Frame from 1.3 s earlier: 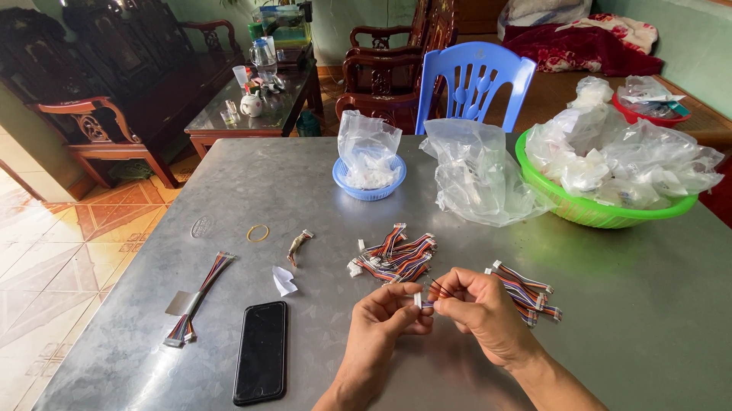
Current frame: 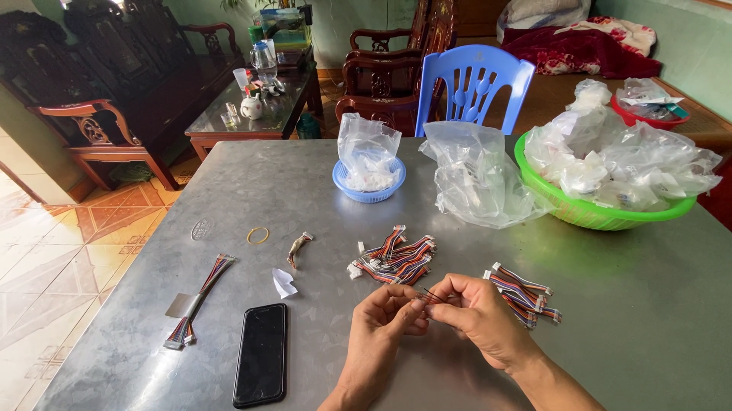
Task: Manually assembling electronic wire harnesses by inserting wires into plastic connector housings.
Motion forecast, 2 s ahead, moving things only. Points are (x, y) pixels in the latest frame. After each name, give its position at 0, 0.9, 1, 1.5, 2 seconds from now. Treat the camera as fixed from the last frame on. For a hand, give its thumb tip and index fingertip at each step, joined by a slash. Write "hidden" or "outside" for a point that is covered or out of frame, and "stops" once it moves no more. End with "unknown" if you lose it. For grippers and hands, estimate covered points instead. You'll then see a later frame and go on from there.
right hand: (428, 308)/(431, 312) (432, 307)/(447, 311) (432, 306)/(447, 311) (430, 306)/(437, 311) (429, 308)/(434, 312)

